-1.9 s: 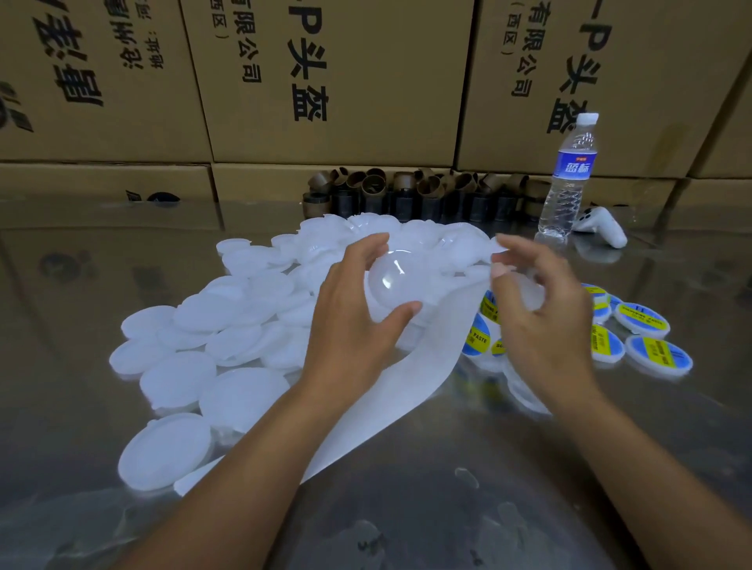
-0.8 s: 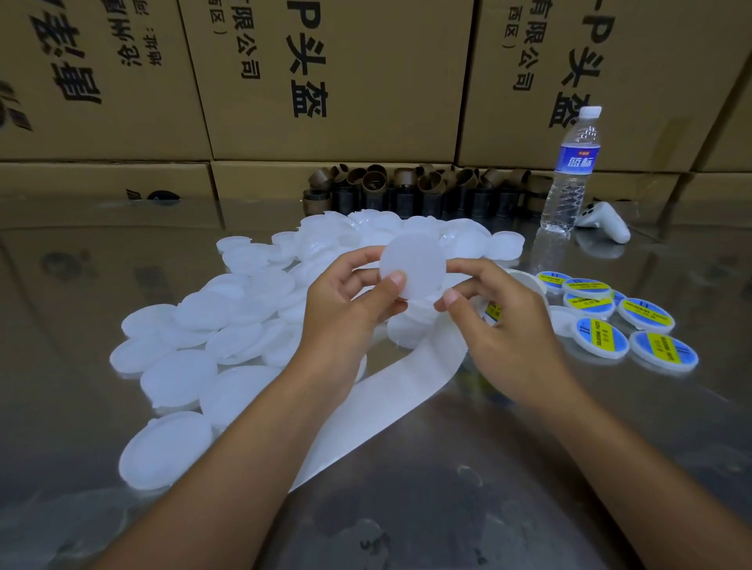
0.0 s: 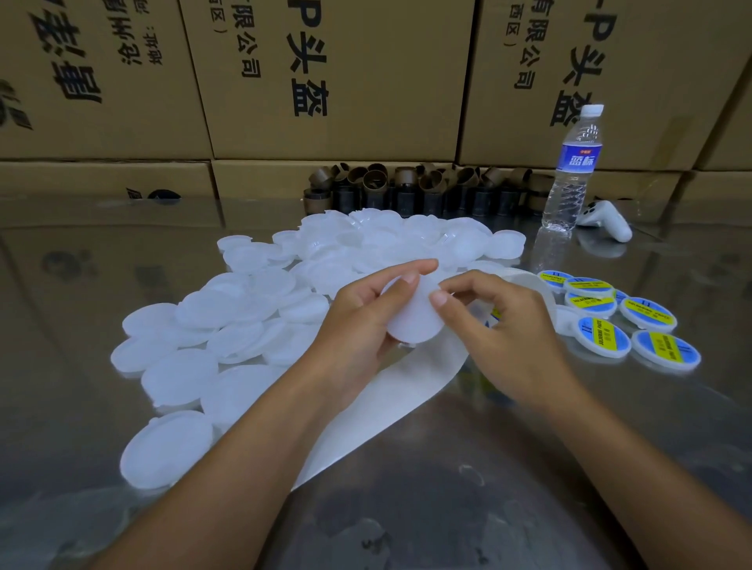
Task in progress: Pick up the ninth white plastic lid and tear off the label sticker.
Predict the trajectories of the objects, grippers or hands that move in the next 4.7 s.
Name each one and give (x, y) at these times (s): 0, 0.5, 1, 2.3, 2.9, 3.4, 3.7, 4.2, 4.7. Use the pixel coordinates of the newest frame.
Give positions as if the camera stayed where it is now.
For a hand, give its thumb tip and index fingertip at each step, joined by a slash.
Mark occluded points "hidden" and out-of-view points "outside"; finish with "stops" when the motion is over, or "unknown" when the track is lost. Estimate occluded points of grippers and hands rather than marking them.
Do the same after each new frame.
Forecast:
round white plastic lid: (414, 309) (388, 296) (390, 313) hidden (390, 327) (389, 333) (384, 327) (392, 338) hidden
white label backing strip: (411, 377) (411, 377) (437, 363) (429, 378) (431, 381) (430, 385) (430, 386) (434, 400) (434, 410)
round blue and yellow sticker: hidden hidden hidden hidden hidden hidden (445, 288) (462, 288) (463, 285)
left hand: (413, 271)/(441, 266) (377, 267)/(403, 263) (390, 277)/(409, 270) (420, 282)/(421, 306) (398, 271)/(409, 284) (403, 279)/(412, 285) (394, 275)/(405, 279) (405, 283)/(419, 297) (418, 293)/(416, 305)
right hand: (429, 290)/(427, 296) (525, 295)/(557, 263) (520, 273)/(518, 260) (432, 321)/(451, 262) (440, 328)/(441, 303) (437, 321)/(433, 285) (452, 291)/(444, 291) (468, 278)/(459, 291) (479, 274)/(459, 273)

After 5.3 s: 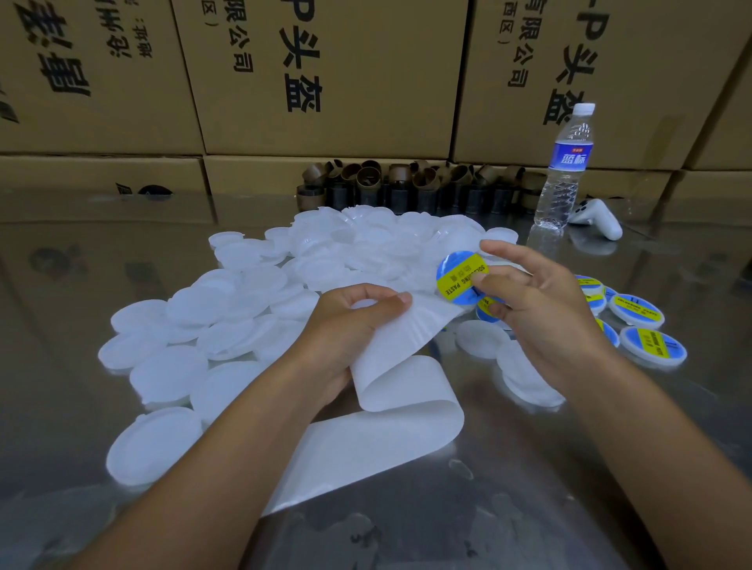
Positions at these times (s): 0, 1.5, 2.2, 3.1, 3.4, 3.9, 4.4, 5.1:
round white plastic lid: hidden (397, 315) (401, 324) (410, 333) (411, 335) (411, 336) (412, 336) (418, 323)
white label backing strip: (425, 405) (395, 389) stops
round blue and yellow sticker: (462, 277) (442, 263) (421, 319) (412, 332) (414, 332) (413, 334) (414, 335) (421, 323)
left hand: (414, 293)/(405, 300) (379, 246)/(423, 270) (373, 253)/(426, 297) (383, 253)/(427, 308) (386, 254)/(429, 307) (387, 253)/(429, 307) (385, 254)/(430, 306) (400, 257)/(460, 298)
right hand: (468, 276)/(471, 242) (445, 289)/(448, 242) (427, 306)/(395, 271) (412, 314)/(408, 255) (414, 324)/(404, 261) (419, 326)/(403, 265) (422, 331)/(404, 266) (421, 319)/(410, 260)

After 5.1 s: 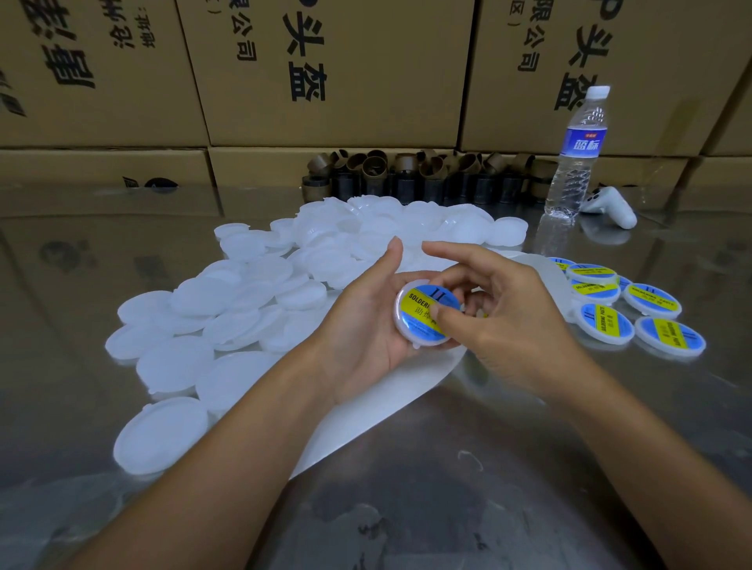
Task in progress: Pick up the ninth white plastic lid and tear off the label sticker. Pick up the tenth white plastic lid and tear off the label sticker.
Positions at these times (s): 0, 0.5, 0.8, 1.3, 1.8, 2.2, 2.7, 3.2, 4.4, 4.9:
round white plastic lid: (427, 313) (426, 305) (425, 304) (418, 289) (429, 280) (445, 269) (428, 263) (429, 263) (615, 283) hidden
round blue and yellow sticker: (429, 313) (429, 303) (426, 304) (419, 289) (429, 280) (445, 269) (428, 263) (429, 263) (615, 280) hidden
left hand: (407, 244)/(469, 287) (432, 328)/(465, 275) (437, 304)/(457, 272) (421, 259)/(443, 256) (415, 257)/(430, 271) (435, 287)/(434, 272) (422, 282)/(421, 268) (433, 289)/(422, 267) (399, 305)/(410, 289) (424, 325)/(411, 301)
right hand: (429, 308)/(418, 248) (428, 301)/(423, 224) (436, 284)/(443, 222) (436, 261)/(437, 254) (432, 268)/(431, 268) (444, 261)/(445, 256) (432, 278)/(436, 244) (445, 270)/(441, 244) (615, 278)/(627, 281) (585, 249)/(607, 217)

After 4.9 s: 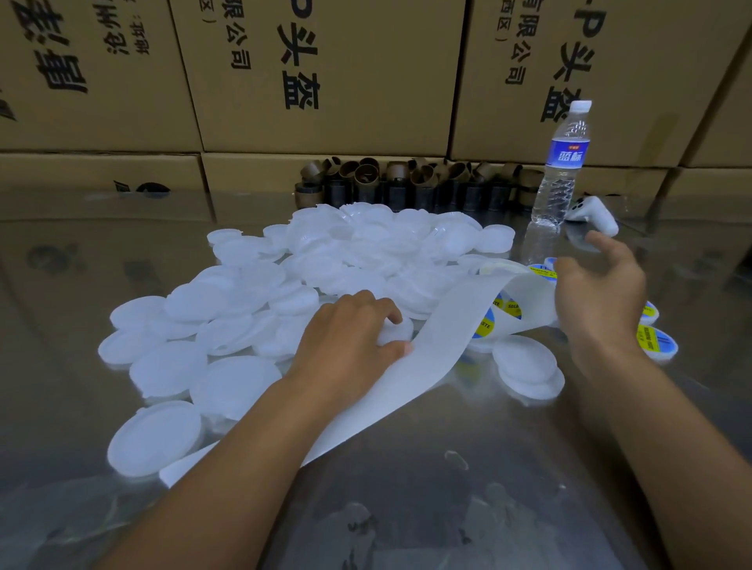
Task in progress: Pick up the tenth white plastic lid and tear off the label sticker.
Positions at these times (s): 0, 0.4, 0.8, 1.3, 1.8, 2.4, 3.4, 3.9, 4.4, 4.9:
round white plastic lid: (390, 330) (376, 329) (372, 321) (407, 272) (433, 265) (399, 280) (371, 287) (370, 293) (356, 282) (355, 281)
white label backing strip: (417, 362) (417, 362) (417, 362) (417, 362) (417, 362) (417, 362) (410, 355) (410, 353) (400, 356) (398, 356)
left hand: (413, 330)/(401, 307) (398, 323)/(374, 296) (392, 316)/(365, 285) (419, 300)/(395, 237) (432, 295)/(398, 215) (411, 255)/(426, 256) (384, 260)/(397, 245) (397, 243)/(401, 252) (396, 273)/(383, 244) (390, 266)/(382, 241)
right hand: (567, 257)/(586, 227) (544, 259)/(554, 225) (536, 247)/(539, 223) (468, 256)/(466, 230) (457, 256)/(466, 218) (406, 304)/(416, 290) (525, 281)/(516, 275) (480, 288)/(471, 267) (418, 304)/(443, 248) (442, 321)/(434, 247)

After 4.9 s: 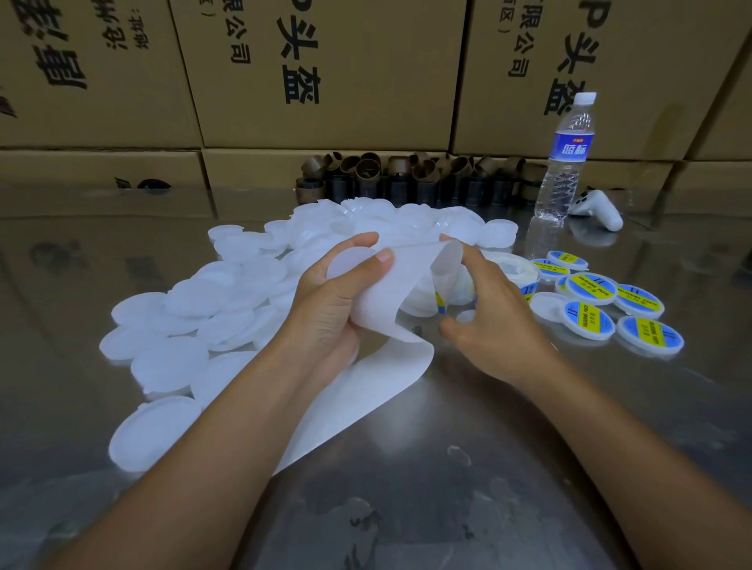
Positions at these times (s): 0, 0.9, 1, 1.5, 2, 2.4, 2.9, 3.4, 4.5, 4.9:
round white plastic lid: (356, 275) (382, 296) (383, 299) (389, 313) (376, 312) (374, 312) (377, 299) (376, 294) (369, 291) (349, 282)
white label backing strip: (399, 350) (416, 340) (416, 343) (429, 348) (410, 344) stops
round blue and yellow sticker: hidden hidden hidden hidden hidden hidden hidden (438, 279) (473, 261) (473, 233)
left hand: (392, 259)/(383, 234) (417, 264)/(424, 258) (415, 268)/(422, 261) (410, 271)/(422, 285) (379, 237)/(411, 270) (402, 276)/(408, 278) (409, 299)/(416, 268) (402, 302)/(415, 262) (404, 291)/(409, 258) (389, 255)/(373, 240)
right hand: (444, 315)/(436, 241) (449, 296)/(462, 282) (443, 278)/(466, 282) (471, 269)/(491, 290) (429, 279)/(439, 309) (439, 271)/(438, 283) (428, 278)/(427, 284) (417, 288)/(430, 280) (488, 248)/(476, 262) (500, 222)/(487, 230)

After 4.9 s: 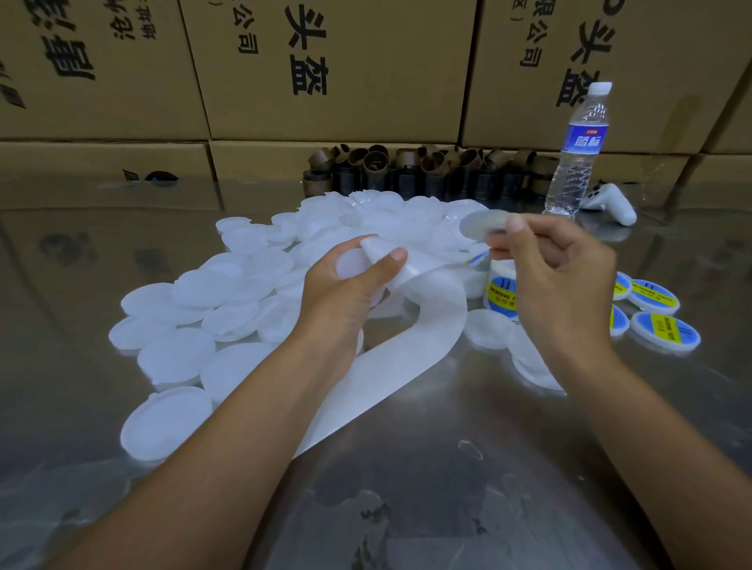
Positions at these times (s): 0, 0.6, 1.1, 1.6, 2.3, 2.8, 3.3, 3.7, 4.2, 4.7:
round white plastic lid: (358, 274) (362, 269) (403, 291) (416, 301) (417, 304) (417, 306) (426, 302) stops
white label backing strip: (427, 333) (409, 370) stops
round blue and yellow sticker: (486, 224) (460, 237) (447, 243) (422, 292) (419, 304) (420, 305) (430, 300) stops
left hand: (399, 246)/(383, 232) (353, 217)/(372, 227) (372, 229)/(430, 257) (381, 236)/(438, 271) (386, 235)/(439, 274) (388, 237)/(439, 275) (407, 237)/(473, 275) (428, 271)/(468, 276) (428, 275)/(469, 283) (432, 335)/(460, 301)
right hand: (514, 214)/(501, 222) (469, 240)/(470, 230) (455, 245)/(459, 236) (424, 281)/(429, 272) (411, 295)/(416, 283) (412, 296)/(419, 286) (421, 290)/(430, 284) (423, 286)/(433, 275) (423, 285)/(430, 277) (423, 290)/(430, 282)

